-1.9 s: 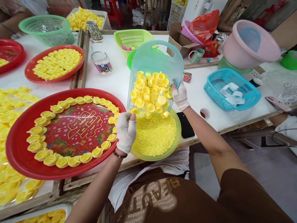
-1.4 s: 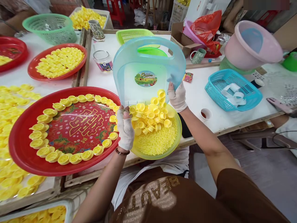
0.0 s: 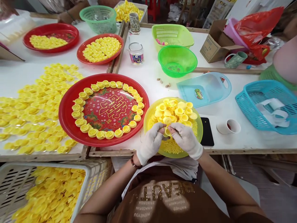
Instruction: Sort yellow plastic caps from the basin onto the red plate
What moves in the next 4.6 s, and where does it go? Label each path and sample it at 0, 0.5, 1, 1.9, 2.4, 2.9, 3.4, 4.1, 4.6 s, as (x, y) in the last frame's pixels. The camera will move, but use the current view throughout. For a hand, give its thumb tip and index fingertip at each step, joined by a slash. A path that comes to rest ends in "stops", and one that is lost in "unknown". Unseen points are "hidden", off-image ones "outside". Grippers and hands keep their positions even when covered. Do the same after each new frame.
yellow plastic cap: (168, 131) (158, 128) (170, 133) (172, 133) (169, 131) (168, 130) (131, 113) (136, 113) (136, 113)
yellow plastic cap: hidden hidden hidden hidden hidden hidden hidden (163, 108) (168, 135)
left hand: (164, 129)/(166, 127) (161, 131)/(158, 126) (169, 136)/(168, 132) (172, 137)/(171, 133) (167, 133)/(167, 129) (167, 134)/(168, 129) (134, 115)/(132, 114) (161, 112)/(163, 109) (164, 136)/(165, 131)
right hand: (169, 129)/(169, 133) (164, 144)/(167, 140) (182, 112)/(180, 124) (188, 109)/(182, 119) (170, 128)/(172, 126) (170, 130)/(171, 129) (173, 132)/(171, 133) (161, 141)/(167, 143) (184, 112)/(181, 121)

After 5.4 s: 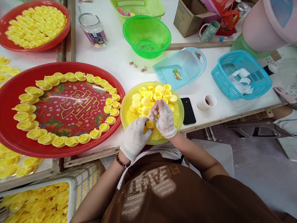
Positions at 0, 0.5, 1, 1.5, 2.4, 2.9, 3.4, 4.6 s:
yellow plastic cap: (149, 124) (149, 124) (96, 115) (98, 116) (103, 117) stops
left hand: (149, 129)/(148, 124) (149, 128)/(148, 124) (99, 117)/(97, 112) (122, 112)/(124, 108) (149, 130)/(143, 125) (147, 130)/(145, 128) (149, 127)/(146, 123) (117, 115)/(119, 111)
right hand: (161, 99)/(157, 111) (164, 100)/(162, 110) (149, 136)/(152, 131) (145, 133)/(153, 134) (157, 94)/(157, 110) (154, 101)/(154, 115) (158, 98)/(157, 112) (143, 134)/(150, 133)

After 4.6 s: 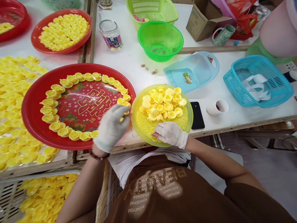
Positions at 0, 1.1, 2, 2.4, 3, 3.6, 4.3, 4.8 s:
yellow plastic cap: hidden (158, 126) (160, 125) (150, 123) (99, 127) stops
left hand: (128, 114)/(130, 111) (157, 130)/(155, 125) (159, 129)/(157, 124) (150, 126)/(147, 120) (101, 125)/(101, 119) (151, 119)/(152, 120) (156, 120)/(156, 117) (159, 125)/(157, 120)
right hand: (151, 135)/(158, 134) (168, 98)/(164, 113) (164, 112)/(163, 120) (165, 112)/(165, 118) (154, 133)/(157, 131) (164, 111)/(168, 122) (166, 107)/(168, 115) (161, 115)/(164, 120)

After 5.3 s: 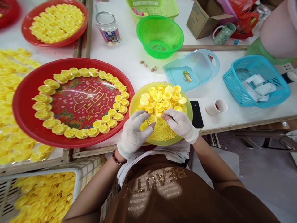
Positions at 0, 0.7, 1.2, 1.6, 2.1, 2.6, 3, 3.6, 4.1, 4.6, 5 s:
yellow plastic cap: (152, 120) (86, 124) stops
yellow plastic cap: hidden hidden (146, 97) (158, 119) (159, 120) (159, 120) (159, 119) (72, 119) (76, 122) (80, 125) (80, 125)
left hand: (153, 122)/(150, 116) (89, 122)/(89, 119) (142, 103)/(145, 103) (154, 119)/(156, 118) (154, 119)/(156, 116) (158, 124)/(158, 118) (158, 123)/(159, 115) (78, 120)/(77, 117) (112, 113)/(113, 109) (154, 115)/(154, 117) (159, 120)/(157, 122)
right hand: (162, 116)/(166, 122) (151, 135)/(155, 130) (165, 108)/(166, 118) (175, 92)/(169, 106) (175, 99)/(170, 108) (161, 114)/(161, 117) (164, 113)/(162, 114) (160, 124)/(159, 126) (150, 131)/(155, 130) (176, 96)/(172, 109) (174, 95)/(167, 109)

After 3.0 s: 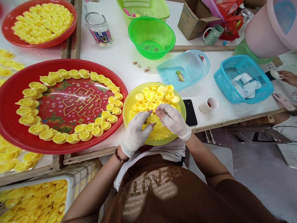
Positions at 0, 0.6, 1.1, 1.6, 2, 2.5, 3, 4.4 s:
yellow plastic cap: (152, 119) (60, 124) (64, 127) (68, 130) stops
left hand: (152, 123)/(152, 116) (68, 125)/(66, 122) (103, 116)/(105, 111) (147, 115)/(148, 117) (153, 121)/(151, 123) (145, 119)/(148, 116) (144, 118)/(147, 116) (115, 99)/(113, 94)
right hand: (157, 113)/(155, 114) (154, 125)/(153, 126) (145, 132)/(149, 131) (168, 96)/(164, 109) (165, 95)/(160, 109) (150, 121)/(154, 116) (155, 116)/(153, 116) (153, 122)/(153, 122)

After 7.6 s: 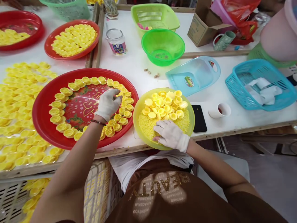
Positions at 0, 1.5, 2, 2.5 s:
yellow plastic cap: hidden (162, 120) (148, 115) (115, 90)
left hand: (121, 97)/(121, 93) (158, 121)/(160, 118) (148, 117)/(150, 110) (114, 93)/(115, 91)
right hand: (153, 139)/(157, 132) (165, 120)/(166, 120) (163, 122)/(162, 122) (153, 138)/(156, 132)

